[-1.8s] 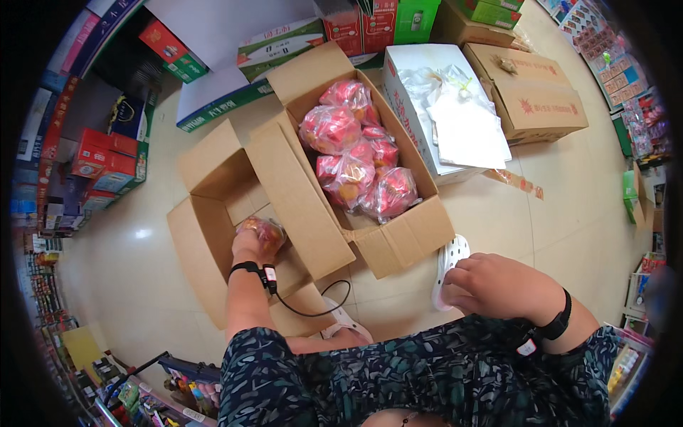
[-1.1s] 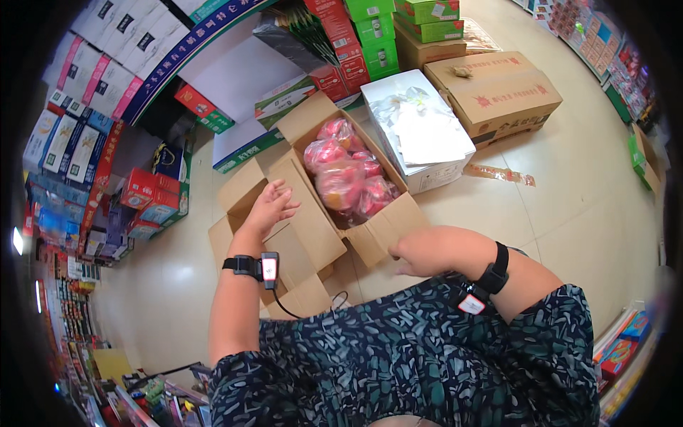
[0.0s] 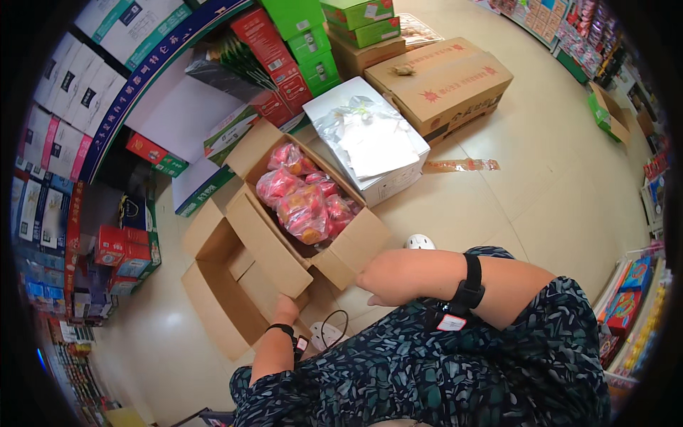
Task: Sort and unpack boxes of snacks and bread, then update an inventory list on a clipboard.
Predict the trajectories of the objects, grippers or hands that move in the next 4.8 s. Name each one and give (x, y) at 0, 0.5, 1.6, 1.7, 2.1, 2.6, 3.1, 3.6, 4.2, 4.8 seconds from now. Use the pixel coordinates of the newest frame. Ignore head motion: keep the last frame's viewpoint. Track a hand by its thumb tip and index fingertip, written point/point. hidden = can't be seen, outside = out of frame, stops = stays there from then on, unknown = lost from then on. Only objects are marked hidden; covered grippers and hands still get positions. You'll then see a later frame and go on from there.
empty cardboard box with red logo: (243, 275) (188, 261) (586, 203) stops
left hand: (297, 301)/(285, 298) (136, 263)/(135, 264) (188, 271)/(179, 261) (189, 294)/(183, 291) (229, 325)/(233, 326) (237, 326)/(240, 330) stops
right hand: (374, 302)/(373, 286) (369, 305)/(372, 288) (363, 271)/(365, 258) (365, 271)/(367, 258) (377, 274)/(374, 260) stops

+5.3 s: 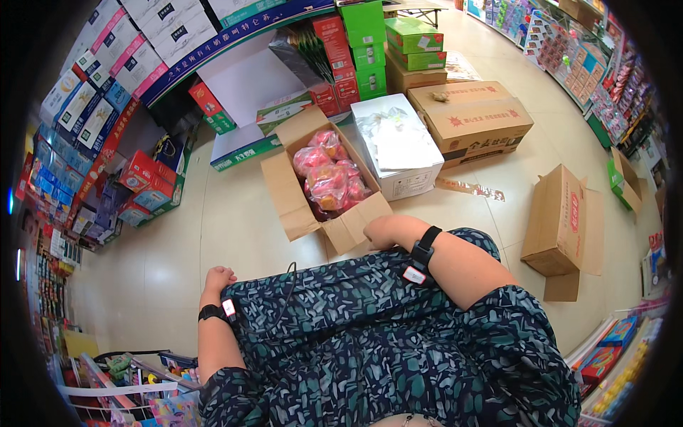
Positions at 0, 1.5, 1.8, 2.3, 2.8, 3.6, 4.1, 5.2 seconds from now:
open cardboard box of pink snack bags: (326, 179) (330, 184) (325, 191) (233, 182) (104, 165) (59, 214) (57, 241) (54, 261)
left hand: (230, 270)/(232, 274) (292, 162)/(282, 156) (282, 185)/(279, 183) (188, 220)/(185, 221) (80, 228)/(85, 244) (49, 303)/(55, 296) (57, 306)/(63, 300) (54, 296)/(57, 293)
right hand: (372, 250)/(378, 243) (387, 214)/(394, 221) (393, 213)/(397, 218) (340, 155)/(343, 161) (192, 55)/(199, 62) (89, 152)/(91, 156) (70, 192)/(72, 195) (60, 232)/(61, 233)

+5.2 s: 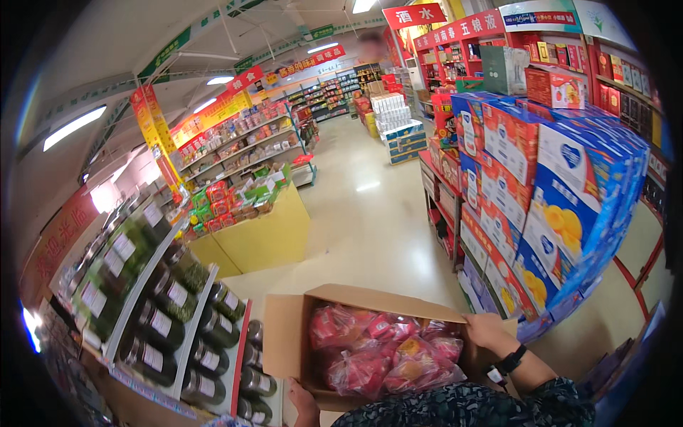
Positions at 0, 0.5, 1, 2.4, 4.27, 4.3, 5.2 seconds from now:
open cardboard box of pink snack bags: (379, 347) (355, 246) (348, 191) (316, 150) (224, 189) (223, 190) (219, 197)
left hand: (286, 378)/(304, 378) (294, 278)/(303, 282) (306, 212)/(315, 216) (296, 163)/(301, 164) (219, 193)/(223, 197) (218, 193)/(221, 198) (215, 203)/(215, 202)
right hand: (469, 325)/(466, 320) (410, 224)/(409, 225) (392, 181)/(391, 181) (336, 140)/(336, 141) (228, 183)/(228, 185) (227, 184)/(227, 186) (225, 190)/(227, 190)

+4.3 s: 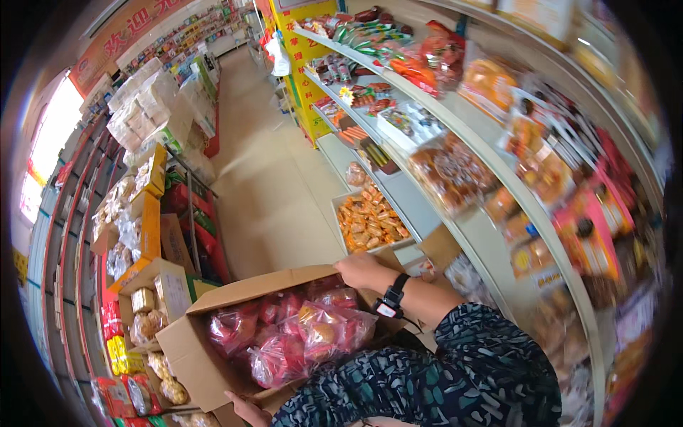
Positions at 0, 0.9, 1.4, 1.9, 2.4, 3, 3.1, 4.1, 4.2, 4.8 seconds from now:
open cardboard box of pink snack bags: (286, 331) (319, 197) (326, 194) (327, 194) (333, 190) (339, 191) (345, 186) (350, 186) (349, 184) (372, 197)
left hand: (221, 393)/(237, 388) (285, 237)/(280, 240) (287, 233)/(282, 234) (290, 233)/(287, 234) (290, 229)/(287, 232) (292, 223)/(290, 224) (298, 220)/(295, 222) (322, 214)/(319, 220) (323, 218)/(323, 222) (338, 201)/(342, 215)
right hand: (348, 273)/(346, 271) (377, 180)/(379, 184) (383, 184)/(382, 182) (387, 183)/(384, 177) (388, 183)/(387, 174) (401, 197)/(406, 202) (405, 189)/(412, 190) (375, 220)/(376, 227) (380, 220)/(381, 226) (411, 224)/(411, 231)

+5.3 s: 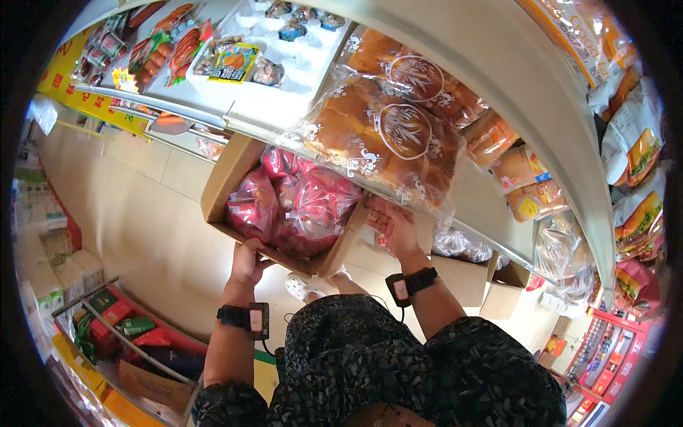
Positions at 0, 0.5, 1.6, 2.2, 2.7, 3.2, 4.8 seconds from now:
open cardboard box of pink snack bags: (290, 203) (307, 204) (324, 184) (335, 199) (335, 199) (335, 199) hidden
left hand: (262, 244)/(262, 233) (297, 241)/(290, 226) (333, 204)/(326, 197) (279, 306)/(278, 308) (305, 299)/(300, 297) (452, 333)/(449, 320) (523, 386)/(524, 383)
right hand: (390, 204)/(378, 197) (406, 195)/(412, 186) unknown

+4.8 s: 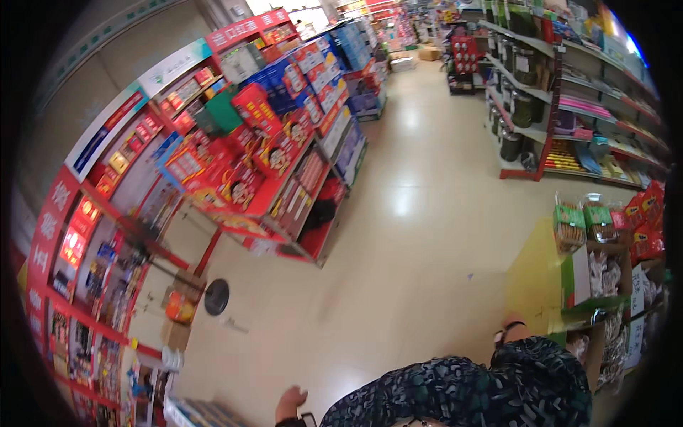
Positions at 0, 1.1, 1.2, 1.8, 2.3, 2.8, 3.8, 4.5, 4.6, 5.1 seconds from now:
left hand: (307, 392)/(299, 389) (343, 166)/(343, 167) (354, 132)/(353, 134) (343, 127)/(342, 131) (368, 82)/(367, 83) (365, 87)/(364, 90) (375, 65)/(375, 66) (390, 47)/(389, 49) (388, 51)/(387, 53) (382, 57)/(381, 58)
right hand: (504, 319)/(505, 317) (484, 195)/(481, 198) (488, 215)/(490, 219) (424, 81)/(426, 84) (452, 105)/(454, 109) (419, 59)/(420, 60) (414, 46)/(415, 48) (438, 56)/(439, 57) (435, 54)/(436, 54) (421, 42)/(422, 43)

